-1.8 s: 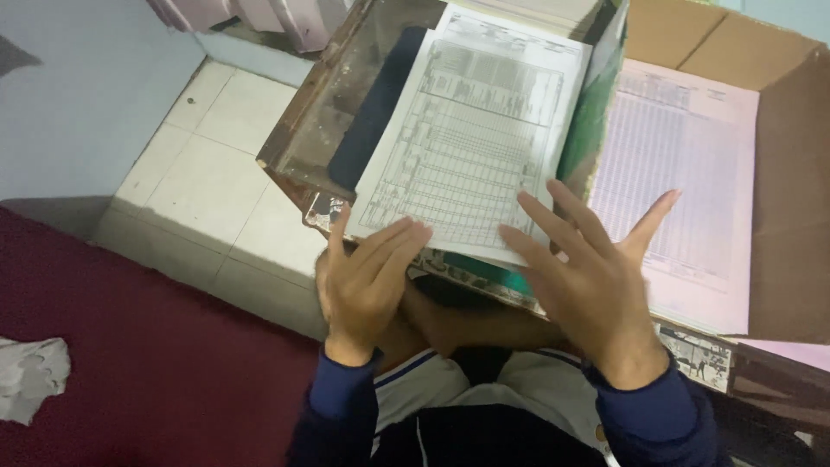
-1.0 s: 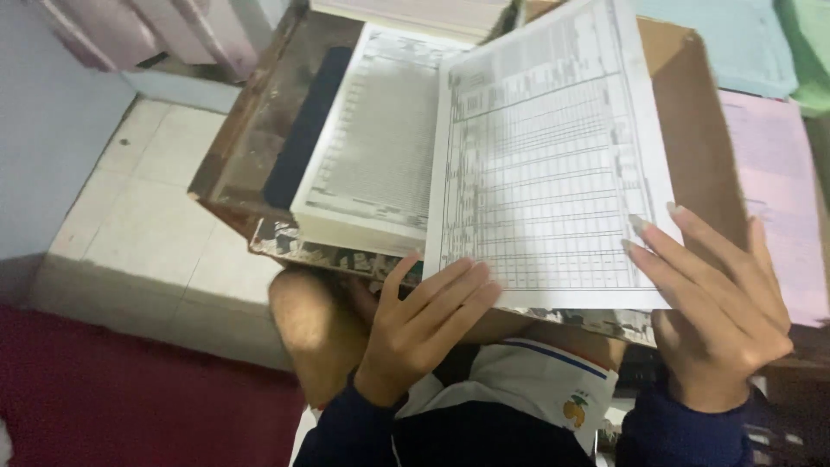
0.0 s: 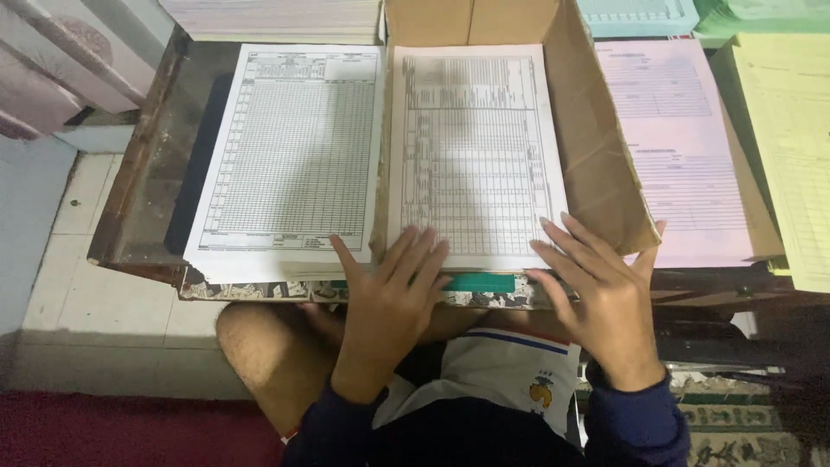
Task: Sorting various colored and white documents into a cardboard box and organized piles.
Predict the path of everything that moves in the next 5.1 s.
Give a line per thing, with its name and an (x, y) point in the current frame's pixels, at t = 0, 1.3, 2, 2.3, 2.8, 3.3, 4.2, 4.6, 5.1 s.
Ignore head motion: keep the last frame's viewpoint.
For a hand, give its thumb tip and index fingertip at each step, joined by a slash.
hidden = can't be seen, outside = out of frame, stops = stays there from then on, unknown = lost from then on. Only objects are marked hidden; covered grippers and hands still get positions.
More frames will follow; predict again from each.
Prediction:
white table form: (475, 156) (409, 151) (409, 151) (409, 151) (409, 151) hidden hidden hidden hidden
yellow form with black bar: (794, 149) outside (797, 196) (703, 187) (573, 155) (483, 154) (474, 148) stops
left hand: (449, 279)/(442, 242) (764, 299)/(829, 280) (753, 293)/(807, 278) (722, 277)/(769, 267) (544, 285)/(559, 271) (416, 286)/(426, 264) (441, 260)/(443, 232) (554, 298)/(592, 283) (660, 299)/(709, 271)
right hand: (529, 276)/(535, 254) (768, 295)/(781, 293) (766, 318)/(788, 308) (737, 306)/(750, 298) (653, 285)/(653, 282) (549, 279)/(536, 272) (535, 259)/(531, 262) (655, 262)/(675, 215) (691, 277)/(694, 262)

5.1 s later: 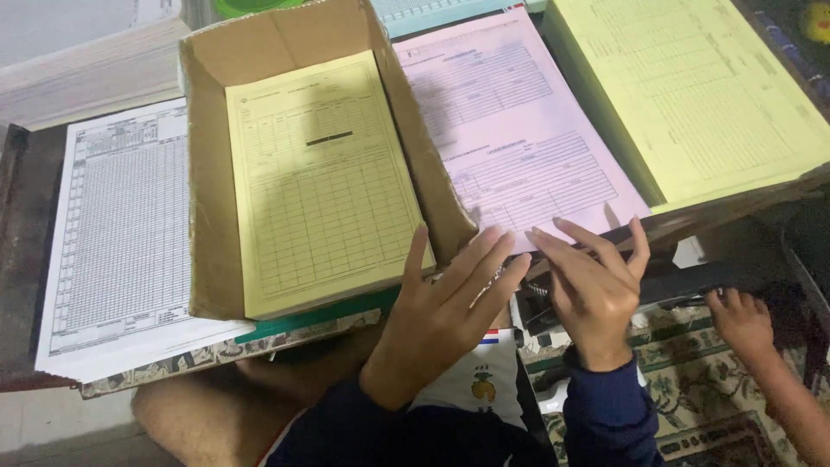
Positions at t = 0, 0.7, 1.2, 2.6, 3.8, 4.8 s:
pink two-section form: (512, 130) (525, 143) (523, 197) (271, 213) (169, 149) (169, 149)
white dense grid form: (123, 233) (123, 233) (123, 233) (123, 233) (123, 233) (113, 283)
left hand: (501, 292)/(522, 257) (533, 274)/(540, 248) (592, 335)/(584, 330) (294, 332)/(273, 290) (72, 388)/(33, 333) (54, 431)/(54, 427)
right hand: (546, 255)/(535, 242) (559, 274)/(561, 274) (588, 278)/(591, 274) (372, 314)/(366, 282) (142, 358)/(101, 332) (129, 339)/(93, 348)

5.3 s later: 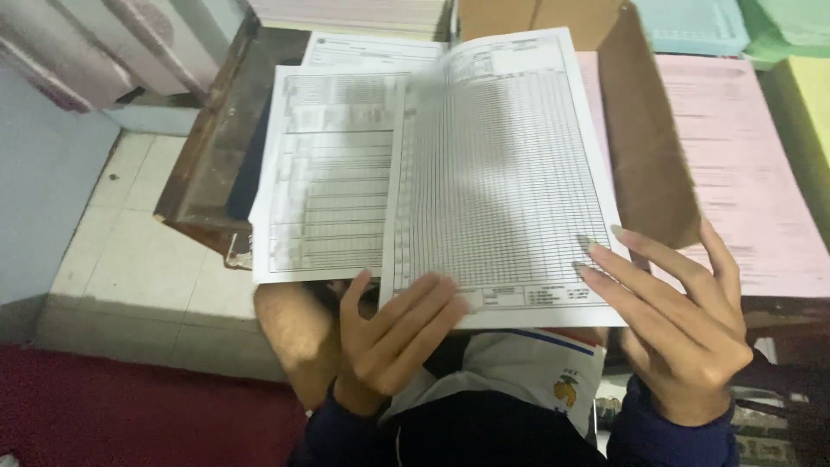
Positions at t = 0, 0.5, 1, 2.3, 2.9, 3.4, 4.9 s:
white dense grid form: (499, 188) (542, 209) (537, 178) (548, 161) stops
yellow landscape table form: (814, 136) (814, 136) (814, 136) (814, 136) outside outside (528, 166)
left hand: (456, 312)/(459, 304) (525, 317)/(548, 297) (498, 279)/(518, 245) (813, 347)/outside outside (803, 284)/outside (518, 285)/(519, 241)
right hand: (602, 277)/(591, 280) (662, 314)/(650, 291) (599, 309)/(604, 290) outside outside (797, 328)/(810, 314) (565, 269)/(557, 249)

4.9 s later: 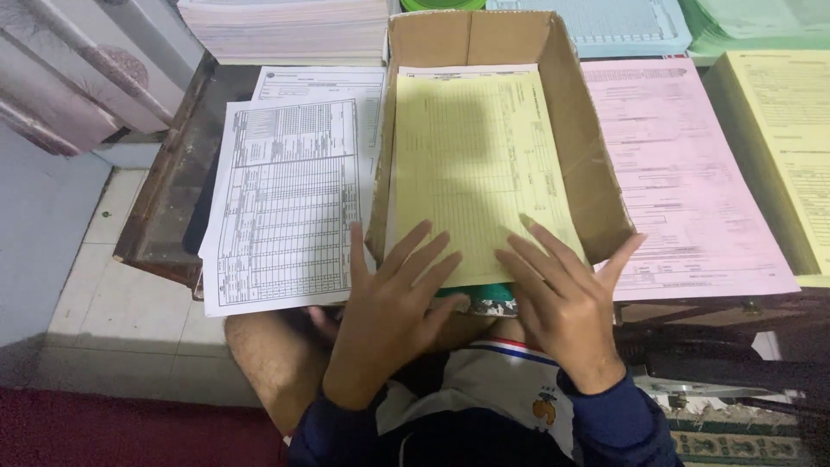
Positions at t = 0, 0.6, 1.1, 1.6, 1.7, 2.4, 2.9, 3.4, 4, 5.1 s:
white table form: (285, 201) (285, 201) (285, 201) (285, 201) (285, 201) (285, 201) (285, 201) (285, 201) (285, 201) (408, 209)
pink text form: (674, 175) (674, 175) (674, 175) (731, 188) (733, 193) (602, 170) (496, 184) (477, 174) (454, 164) (454, 164)
left hand: (460, 299)/(456, 256) (467, 275)/(476, 246) (664, 308)/(703, 283) (725, 271)/(750, 272) (771, 268)/(783, 274) (559, 305)/(585, 284) (438, 298)/(453, 266) (437, 285)/(432, 253) (336, 308)/(301, 266) (348, 337)/(351, 303)
right hand: (512, 279)/(500, 259) (587, 294)/(579, 289) (709, 299)/(720, 254) (750, 300)/(762, 280) (767, 316)/(772, 292) (688, 303)/(678, 284) (573, 294)/(547, 266) (529, 287)/(520, 259) (499, 267)/(495, 265) (472, 270)/(461, 279)

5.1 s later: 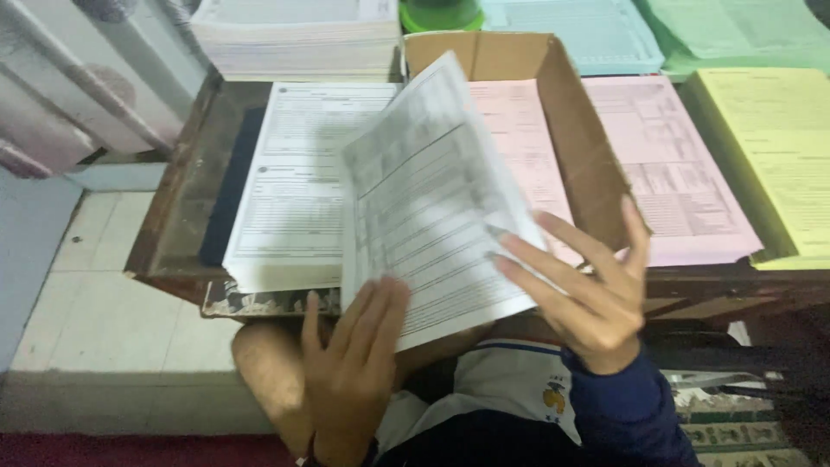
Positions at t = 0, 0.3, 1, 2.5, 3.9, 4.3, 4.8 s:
white table form: (434, 208) (511, 193) (507, 177) (601, 174) (601, 174) hidden hidden
yellow two-section form: (778, 156) (778, 156) (778, 156) (753, 236) (495, 192) (489, 175) (499, 169)
left hand: (391, 327)/(398, 291) (482, 305)/(502, 264) (487, 272)/(481, 236) (773, 288)/outside (509, 324)/(507, 261) (477, 268)/(469, 243) (531, 281)/(536, 259)
right hand: (507, 255)/(502, 261) (615, 267)/(606, 262) (558, 277)/(556, 264) (759, 305)/(786, 299) (586, 275)/(570, 272) (544, 278)/(546, 266) (674, 276)/(663, 257)

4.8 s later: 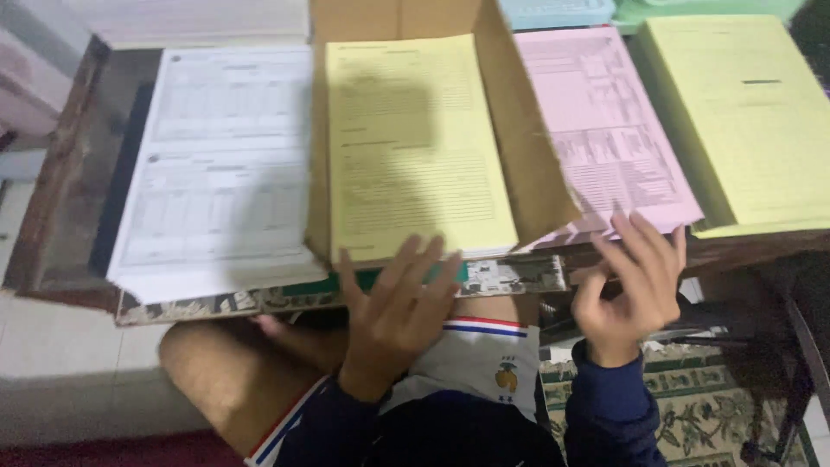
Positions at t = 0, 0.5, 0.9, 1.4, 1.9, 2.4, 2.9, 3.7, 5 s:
pink landscape table form: (607, 130) (607, 130) (635, 155) (561, 156) (440, 167) (408, 156) (401, 143) stops
white two-section form: (220, 162) (220, 162) (220, 162) (220, 162) (220, 162) (220, 162) (220, 162) (213, 169) (434, 167)
left hand: (454, 279)/(454, 256) (590, 269)/(614, 234) (675, 250)/(684, 244) (600, 286)/(620, 288) (377, 293)/(384, 281) (388, 283)/(379, 240) (346, 274)/(345, 260) (132, 312)/(132, 283) (396, 299)/(403, 281)
right hand: (606, 259)/(593, 242) (627, 251)/(625, 238) (647, 273)/(651, 278) (627, 288)/(628, 282) (541, 266)/(526, 269) (471, 269)/(463, 248) (492, 246)/(485, 244) (244, 284)/(213, 265) (520, 257)/(502, 245)

